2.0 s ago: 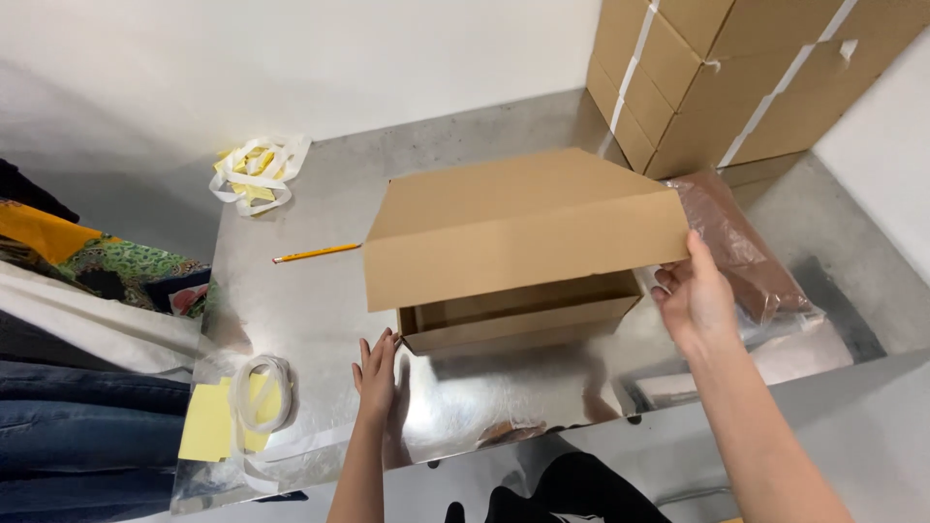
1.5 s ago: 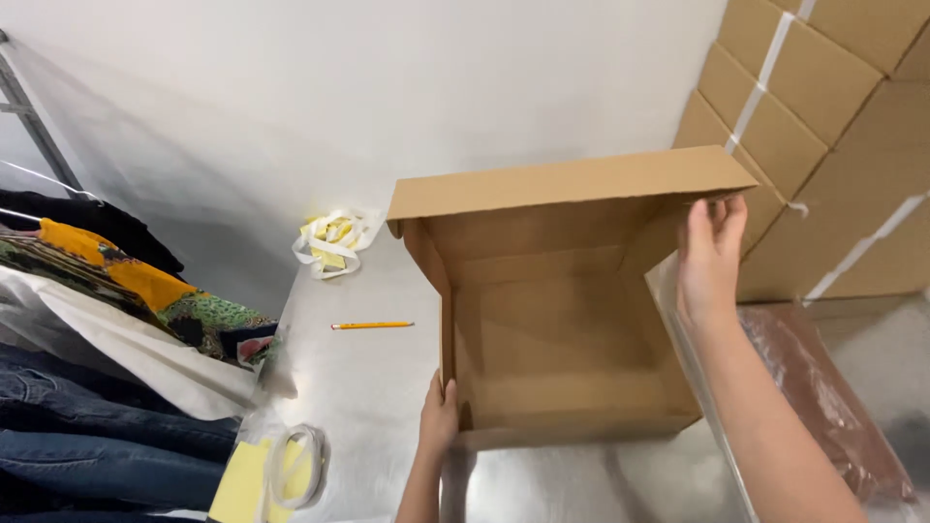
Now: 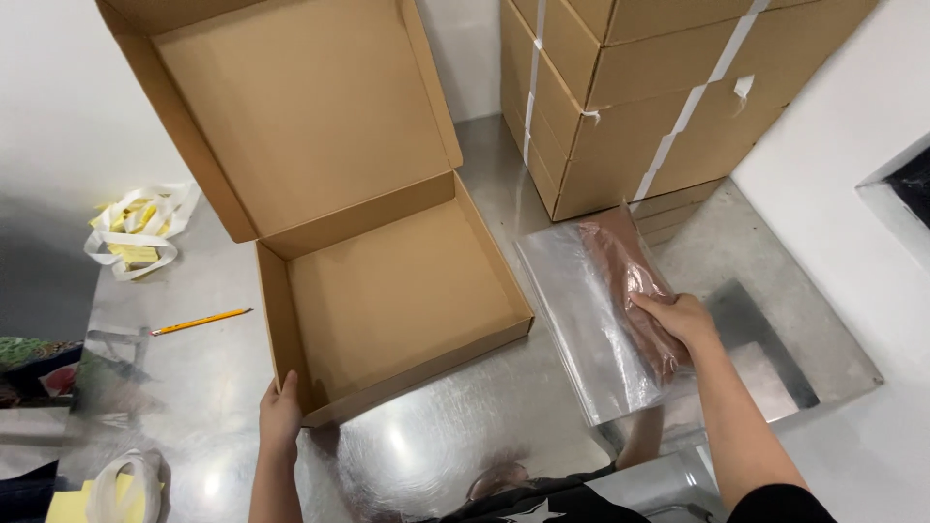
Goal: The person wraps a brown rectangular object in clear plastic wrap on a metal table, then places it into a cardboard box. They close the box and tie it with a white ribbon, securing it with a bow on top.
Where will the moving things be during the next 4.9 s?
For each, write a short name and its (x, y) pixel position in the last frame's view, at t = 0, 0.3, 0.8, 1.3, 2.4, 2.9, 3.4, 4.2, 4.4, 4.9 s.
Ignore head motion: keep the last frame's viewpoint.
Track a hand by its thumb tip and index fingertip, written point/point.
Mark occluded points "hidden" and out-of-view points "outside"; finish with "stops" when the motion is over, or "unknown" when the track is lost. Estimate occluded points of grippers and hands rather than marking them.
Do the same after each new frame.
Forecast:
brown cardboard box with hinged lid: (381, 269) (385, 267) (382, 267) (379, 256) (374, 250) (366, 248) (364, 260) (410, 315) (398, 322) (403, 321)
brown item in clear plastic bag: (607, 308) (608, 306) (582, 281) (399, 302) (392, 290) (392, 290) (392, 290) hidden hidden hidden
left hand: (290, 373)/(299, 371) (304, 358)/(282, 356) (282, 355)/(276, 341) (265, 351)/(268, 342) (257, 357)/(266, 344) (256, 358)/(267, 344) (261, 358)/(274, 351) (208, 394)/(235, 371) (240, 371)/(244, 349) (283, 379)/(269, 360)
right hand: (629, 295)/(658, 314) (627, 304)/(665, 294) (628, 297)/(635, 267) (425, 287)/(413, 254) (407, 125)/(402, 105) (419, 116)/(431, 125) (498, 174)/(483, 166) (576, 326)/(558, 328) (576, 335)/(564, 336) (568, 377)/(556, 356)

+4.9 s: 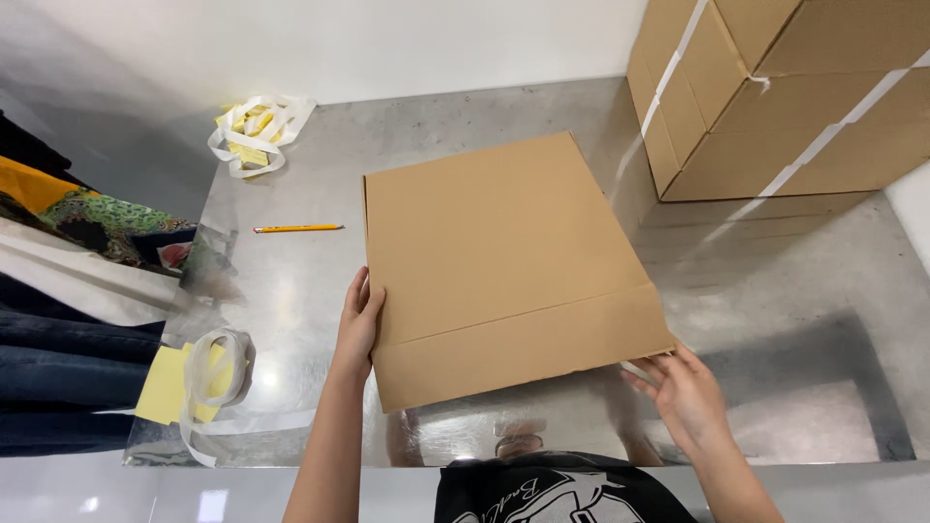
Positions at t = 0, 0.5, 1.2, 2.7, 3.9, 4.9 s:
brown cardboard box with hinged lid: (497, 261) (492, 260) (497, 267) (482, 188) (471, 186) (466, 253)
left hand: (380, 288)/(365, 270) (389, 288)/(375, 279) (381, 294)/(368, 278) (244, 272)/(303, 229) (304, 252)/(302, 218) (327, 374)/(320, 363)
right hand: (653, 356)/(643, 333) (680, 349)/(681, 362) (620, 278)/(627, 268) (701, 131)/(646, 141) (648, 144)/(647, 135) (471, 322)/(476, 278)

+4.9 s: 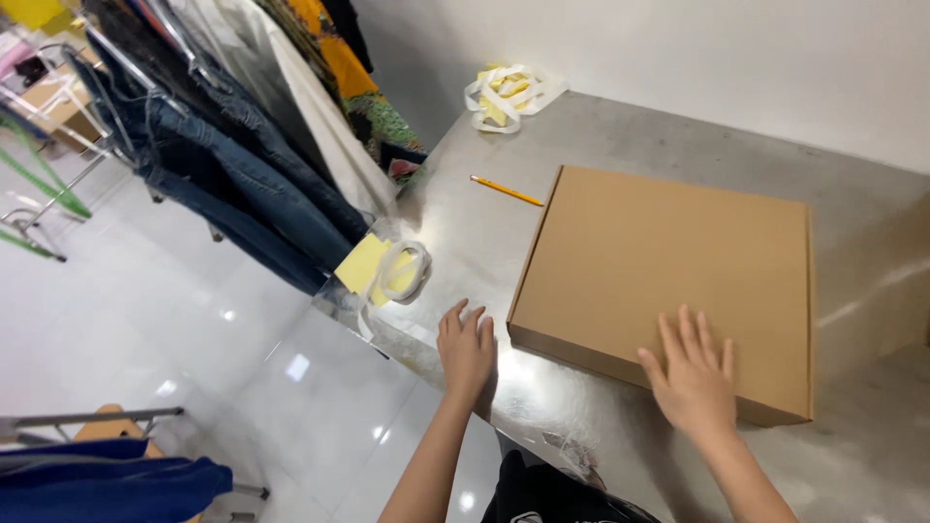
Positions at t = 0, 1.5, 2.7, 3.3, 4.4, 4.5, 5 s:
long white ribbon: (398, 275) (435, 336) outside outside (327, 486) (318, 481) outside
left hand: (487, 321)/(484, 308) (404, 309)/(408, 327) outside outside (199, 420)/(237, 390) (184, 400)/(215, 376) outside
right hand: (641, 350)/(664, 312) (550, 344)/(576, 299) outside outside outside outside outside

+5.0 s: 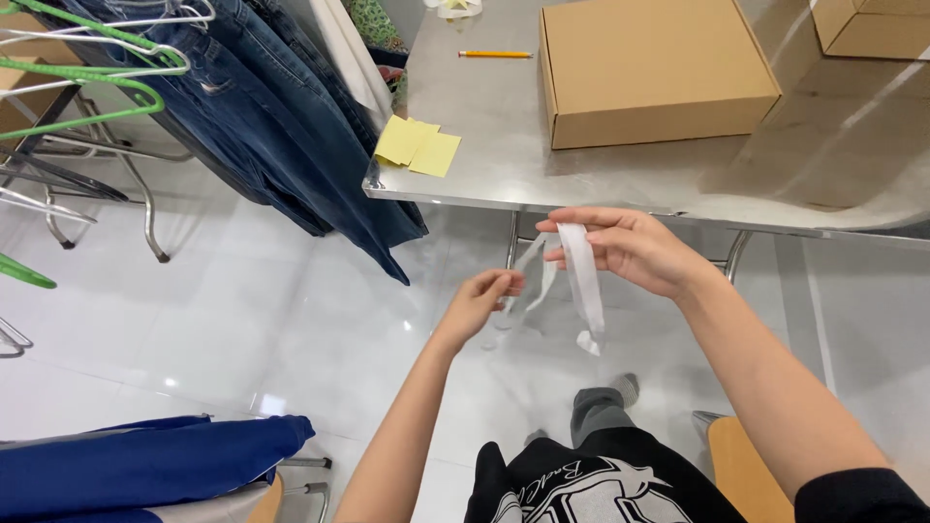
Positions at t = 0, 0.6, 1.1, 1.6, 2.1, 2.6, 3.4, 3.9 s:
long white ribbon: (577, 254) (567, 258) (572, 258) (620, 259) (607, 237) (658, 235) (576, 256) (660, 237)
left hand: (509, 275)/(522, 274) (569, 269)/(564, 255) (561, 258)/(563, 262) (486, 281)/(506, 273) (546, 282)/(532, 231) (533, 255)/(531, 270) (517, 259)/(509, 274) (531, 261)/(523, 275)
right hand: (587, 238)/(552, 220) (597, 246)/(574, 218) (596, 242)/(603, 237) (659, 221)/(668, 194) (664, 225)/(659, 211) (782, 185)/(768, 181) (636, 236)/(655, 264) (798, 198)/(804, 208)

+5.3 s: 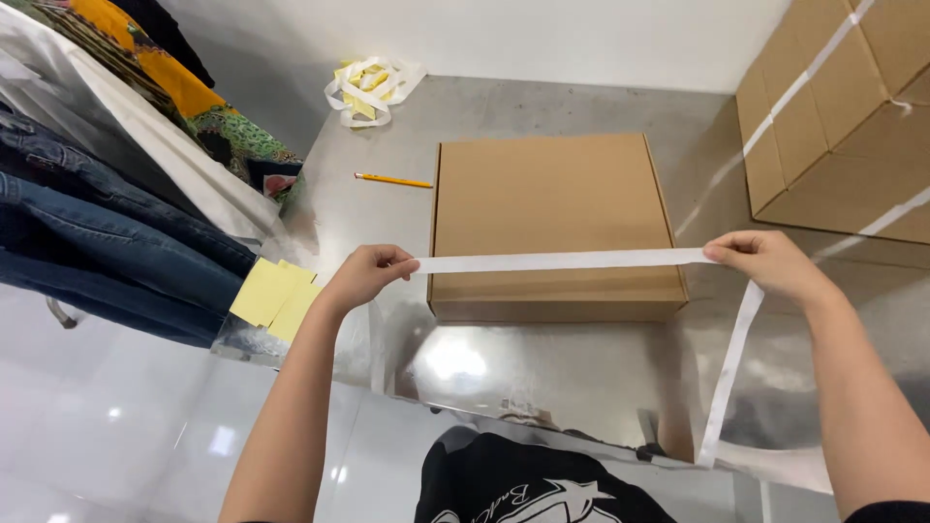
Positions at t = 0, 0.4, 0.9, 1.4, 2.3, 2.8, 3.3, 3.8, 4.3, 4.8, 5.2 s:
brown cardboard box with hinged lid: (552, 225) (552, 225) (552, 225) (555, 227) (559, 257) (628, 298) (630, 274) (636, 274) (636, 273) (630, 266) (613, 284)
long white ribbon: (559, 260) (556, 222) (554, 216) (552, 211) (560, 235) (724, 392) (753, 405) (754, 413) (724, 405) (705, 399) (495, 357)
left hand: (415, 263)/(407, 280) (426, 225)/(423, 236) (431, 205)/(429, 214) (429, 203)/(431, 211) (436, 220)/(443, 229) (435, 256)/(457, 239) (437, 271)/(432, 276) (439, 274)/(431, 288) (432, 296)/(441, 299) (442, 304)/(451, 301) (487, 345)/(496, 330)
right hand: (707, 251)/(703, 260) (682, 211)/(684, 219) (680, 222)/(679, 227) (671, 214)/(667, 219) (677, 254)/(674, 257) (764, 287)/(759, 287) (773, 336)/(799, 335) (783, 343)/(777, 355) (760, 364)/(748, 371) (756, 364)/(735, 377) (688, 401)/(675, 398)

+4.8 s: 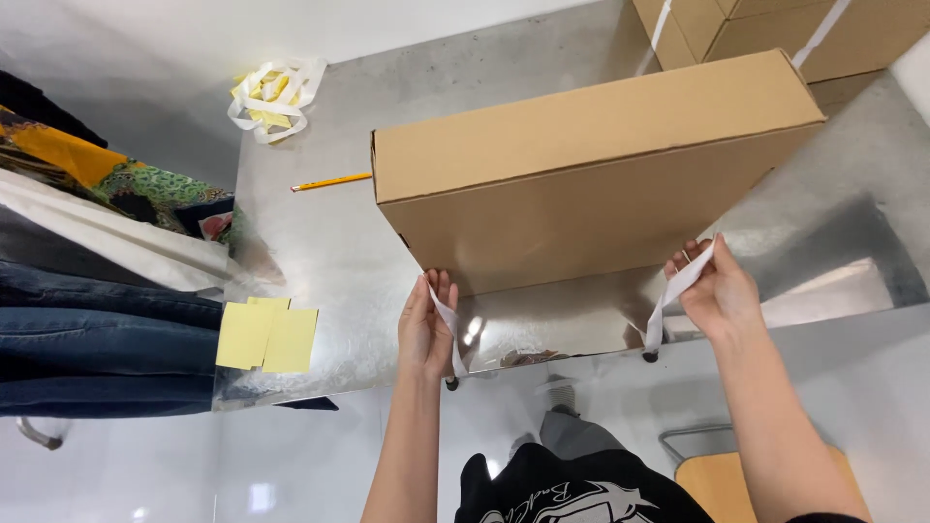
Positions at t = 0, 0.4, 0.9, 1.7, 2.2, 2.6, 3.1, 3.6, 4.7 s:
brown cardboard box with hinged lid: (581, 182) (573, 201) stops
long white ribbon: (683, 279) (488, 312) (578, 305) (579, 288) (589, 294) (581, 321) (571, 332) (553, 316) (517, 314)
left hand: (422, 281)/(429, 275) (477, 303)/(481, 287) (597, 300)/(586, 318) (605, 276)/(594, 314) (602, 303)/(604, 300) (584, 314)/(599, 296) (575, 329)/(587, 285) (561, 290)/(581, 305) (561, 318)/(564, 297)
right hand: (716, 234)/(703, 251) (669, 287)/(658, 289) (581, 304)/(580, 310) (605, 285)/(584, 291) (609, 315)/(606, 313) (621, 341)/(621, 348) (652, 366)/(655, 376) (555, 297)/(560, 288) (500, 315)/(501, 315)

